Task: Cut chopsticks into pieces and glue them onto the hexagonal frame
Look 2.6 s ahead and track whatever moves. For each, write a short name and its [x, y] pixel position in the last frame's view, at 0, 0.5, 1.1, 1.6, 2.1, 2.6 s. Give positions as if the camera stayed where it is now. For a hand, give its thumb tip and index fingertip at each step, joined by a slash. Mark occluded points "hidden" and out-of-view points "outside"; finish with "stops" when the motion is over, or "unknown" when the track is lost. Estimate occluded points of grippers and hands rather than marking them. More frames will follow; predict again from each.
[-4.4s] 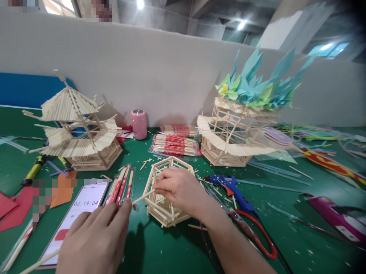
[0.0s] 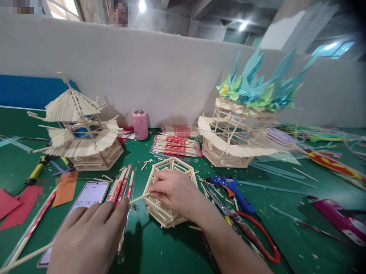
long bare wooden chopstick: [94, 223] [96, 221] [97, 221] [98, 224] [101, 222] [104, 218]
right hand: [148, 194]/[148, 194] [149, 194]/[149, 193] [153, 191]/[150, 190] [152, 191]/[151, 192] [164, 179]/[157, 178] [169, 175]/[164, 174]

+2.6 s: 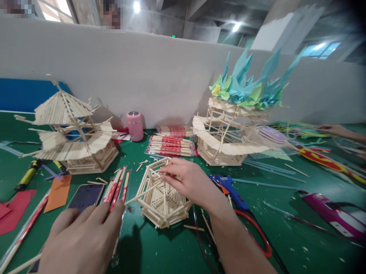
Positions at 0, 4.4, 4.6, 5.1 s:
long bare wooden chopstick: [96, 221] [88, 224] stops
left hand: [107, 217]/[117, 208] [109, 217]/[118, 209] [108, 217]/[118, 209] [114, 215]/[119, 209]
right hand: [162, 175]/[157, 174] [141, 195]/[141, 196] stops

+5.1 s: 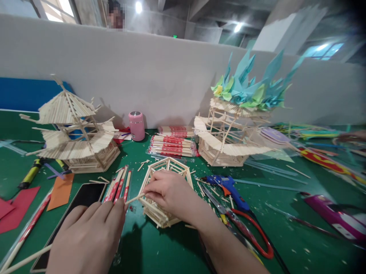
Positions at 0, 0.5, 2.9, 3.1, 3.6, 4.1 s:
left hand: [117, 214]/[121, 208] [115, 215]/[120, 208] [112, 217]/[118, 213] [105, 221]/[118, 213] [115, 214]/[116, 216] [108, 217]/[115, 218]

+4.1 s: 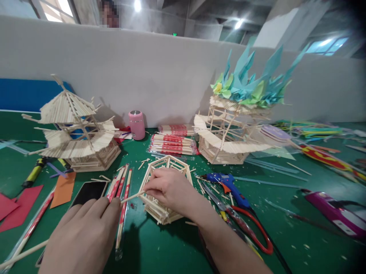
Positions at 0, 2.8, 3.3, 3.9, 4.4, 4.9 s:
long bare wooden chopstick: [89, 220] [88, 221] [127, 243] [172, 269] [172, 237] [165, 231]
scissors with red and yellow handles: [230, 213] [230, 213] [230, 213] [233, 221] [236, 220] [246, 234]
right hand: [145, 191]/[144, 192] [145, 192]/[144, 190] [208, 180]/[205, 177] [242, 220]/[236, 212] [248, 221]/[242, 220] [252, 270]/[235, 225]

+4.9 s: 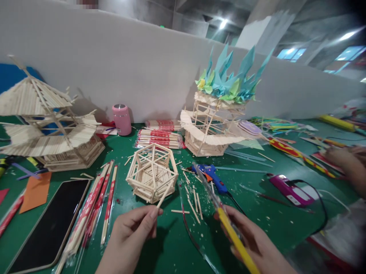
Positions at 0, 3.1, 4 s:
long bare wooden chopstick: [150, 219] [149, 234] [143, 237]
scissors with red and yellow handles: [222, 213] [183, 245] [180, 249]
left hand: [159, 209]/[157, 228] [156, 228]/[155, 246] [152, 228]/[153, 244]
right hand: [225, 241]/[213, 207] [184, 259]/[177, 238] outside/[174, 245]

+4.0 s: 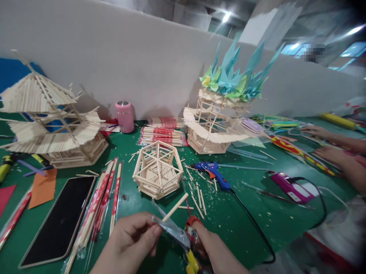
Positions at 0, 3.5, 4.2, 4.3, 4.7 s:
long bare wooden chopstick: [153, 232] hidden [139, 239] [135, 239] [133, 241]
scissors with red and yellow handles: [186, 243] [204, 227] [222, 223] stops
right hand: [183, 270]/[180, 240] [204, 248]/[200, 228] [173, 221]/[165, 213] [167, 220]/[162, 217] [166, 221]/[162, 221]

